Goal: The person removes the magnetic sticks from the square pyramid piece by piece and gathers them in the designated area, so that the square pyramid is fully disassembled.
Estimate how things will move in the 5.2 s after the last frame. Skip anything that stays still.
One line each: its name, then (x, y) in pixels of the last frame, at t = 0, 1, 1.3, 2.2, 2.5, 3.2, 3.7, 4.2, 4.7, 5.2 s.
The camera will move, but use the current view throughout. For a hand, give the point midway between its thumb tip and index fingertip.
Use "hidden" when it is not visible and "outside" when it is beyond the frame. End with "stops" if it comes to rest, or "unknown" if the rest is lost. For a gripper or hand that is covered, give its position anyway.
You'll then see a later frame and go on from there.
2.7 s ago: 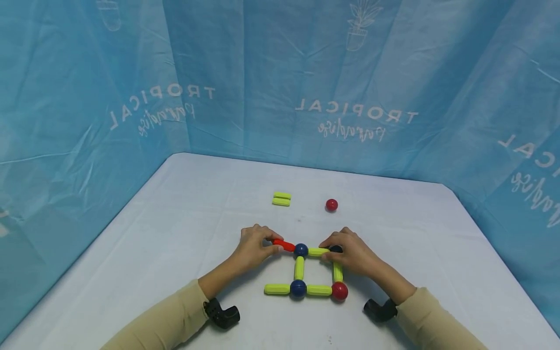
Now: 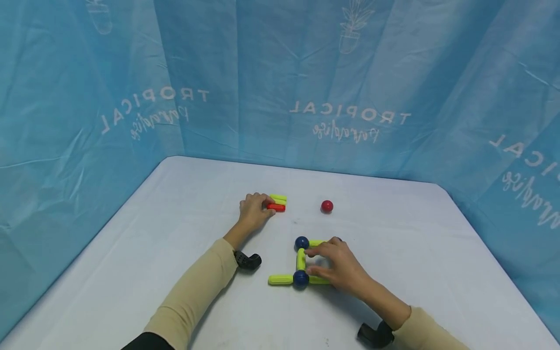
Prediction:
yellow magnetic stick: (280, 280) (280, 275) (280, 270) (280, 270) (280, 270) (276, 266) (263, 228) (275, 214) (276, 208) (277, 205)
yellow magnetic stick: (319, 280) (316, 275) (314, 270) stops
left hand: (268, 206) (268, 205) (269, 224) (275, 270) (275, 270) (271, 265) (260, 227) (271, 214) (271, 207) (271, 204)
right hand: (299, 261) (292, 274) (291, 269) stops

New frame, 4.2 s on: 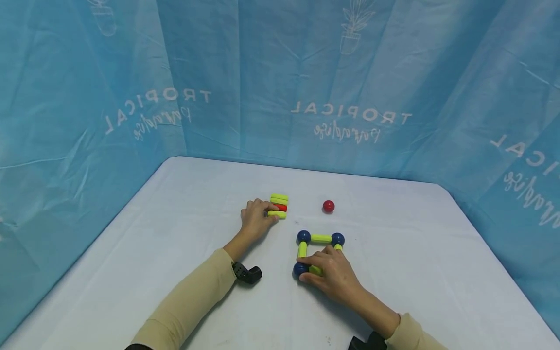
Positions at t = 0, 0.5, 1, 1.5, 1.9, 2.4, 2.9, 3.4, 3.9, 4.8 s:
yellow magnetic stick: (303, 250) (303, 250) (303, 250) (303, 250) (303, 250) (303, 250) (303, 250) (303, 250) (301, 252) (291, 239)
blue magnetic ball: (300, 270) (300, 271) (301, 270) (300, 270) (300, 270) (300, 270) (300, 270) (300, 271) (299, 271) (276, 247)
left hand: (272, 213) (273, 207) (273, 204) (272, 204) (271, 209) (289, 263) (297, 269) (300, 270) (299, 270) (274, 246)
right hand: (291, 268) (291, 268) (294, 266) (315, 271) (314, 271) (314, 271) (314, 272) (313, 272) (313, 272) (316, 277)

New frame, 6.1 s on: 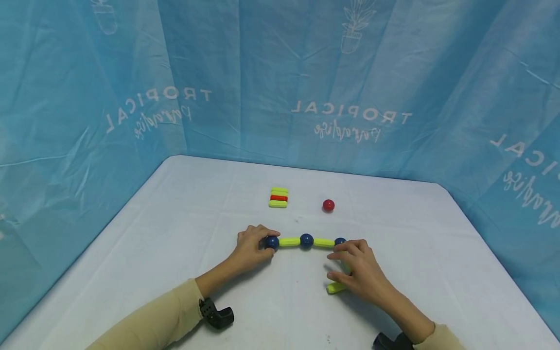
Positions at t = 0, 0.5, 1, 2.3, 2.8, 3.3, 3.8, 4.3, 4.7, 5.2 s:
yellow magnetic stick: (290, 242) (300, 247) (302, 248) (300, 250) stops
yellow magnetic stick: (324, 243) hidden hidden hidden hidden hidden hidden hidden (335, 254) (336, 253)
yellow magnetic stick: (348, 259) (360, 259) (362, 262) (366, 265) (366, 265) (366, 265) (366, 265) (366, 265) hidden hidden
yellow magnetic stick: (337, 287) (349, 293) (353, 298) (359, 300) stops
blue magnetic ball: (272, 243) (282, 248) (284, 246) (282, 248) (272, 232) (295, 213) (314, 203) stops
blue magnetic ball: (306, 240) (316, 246) (318, 248) (318, 250) (321, 250) stops
blue magnetic ball: (340, 242) (354, 247) (357, 253) (359, 253) (359, 253) (359, 253) (359, 253) (359, 253) hidden hidden
left hand: (271, 242) (281, 247) (281, 244) (281, 247) (272, 233) (292, 212) (310, 202) (311, 202) (310, 203) (303, 196)
right hand: (320, 266) (298, 244) (301, 249) (299, 251) (301, 250) (303, 251) (303, 251) (303, 250) (314, 250) (314, 252)

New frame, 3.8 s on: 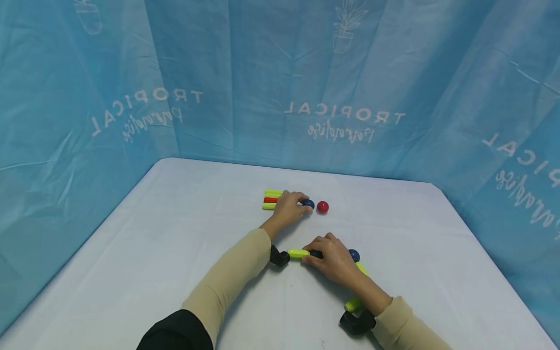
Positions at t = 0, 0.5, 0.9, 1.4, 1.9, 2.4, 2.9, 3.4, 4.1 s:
yellow magnetic stick: (298, 254) (298, 254) (299, 256) (298, 255) (300, 253) (300, 253) (298, 252) (261, 219) (248, 190)
left hand: (304, 203) (304, 204) (304, 205) (297, 198) (291, 248) (295, 253) (291, 251) (257, 218) (242, 190)
right hand: (297, 254) (297, 253) (308, 253) stops

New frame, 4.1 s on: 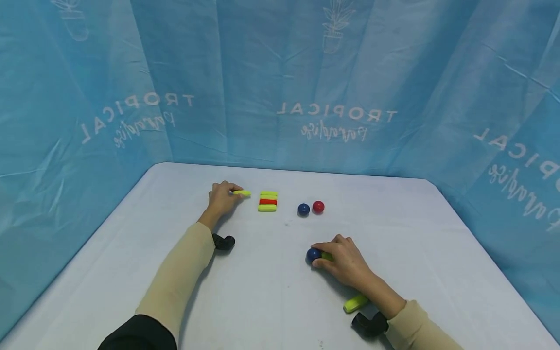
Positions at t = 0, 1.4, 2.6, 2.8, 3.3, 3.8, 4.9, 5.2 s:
yellow magnetic stick: (327, 257) (331, 257) (311, 259) stops
yellow magnetic stick: (355, 303) (356, 304) (332, 308) stops
blue magnetic ball: (314, 256) (312, 258) (291, 259) (291, 259) (290, 259) (278, 216) (301, 197) (302, 197)
blue magnetic ball: hidden (346, 257) (325, 259) stops
red magnetic ball: hidden (371, 294) (349, 298) stops
left hand: (236, 192) (237, 191) (291, 259) (291, 259) (290, 258) (277, 215) (297, 197) (296, 197)
right hand: (306, 255) (325, 258) (305, 260) stops

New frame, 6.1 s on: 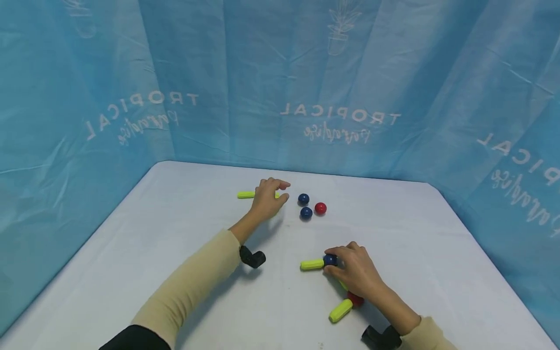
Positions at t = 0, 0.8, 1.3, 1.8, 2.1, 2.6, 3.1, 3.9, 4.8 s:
yellow magnetic stick: (312, 264) (309, 263) (308, 260) (306, 261) (302, 260) (248, 216) (245, 199) stops
yellow magnetic stick: (342, 285) (343, 286) hidden hidden hidden hidden hidden (337, 274) (323, 267)
yellow magnetic stick: (340, 310) (341, 312) (347, 312) (348, 311) (350, 311) (351, 311) (351, 311) (351, 311) (346, 294)
blue magnetic ball: (330, 261) (328, 260) (326, 262) (324, 263) (324, 263) (324, 263) (323, 264) (323, 265) (304, 264)
left hand: (284, 191) (301, 263) (300, 260) (301, 262) (296, 260) (244, 217) (239, 199) stops

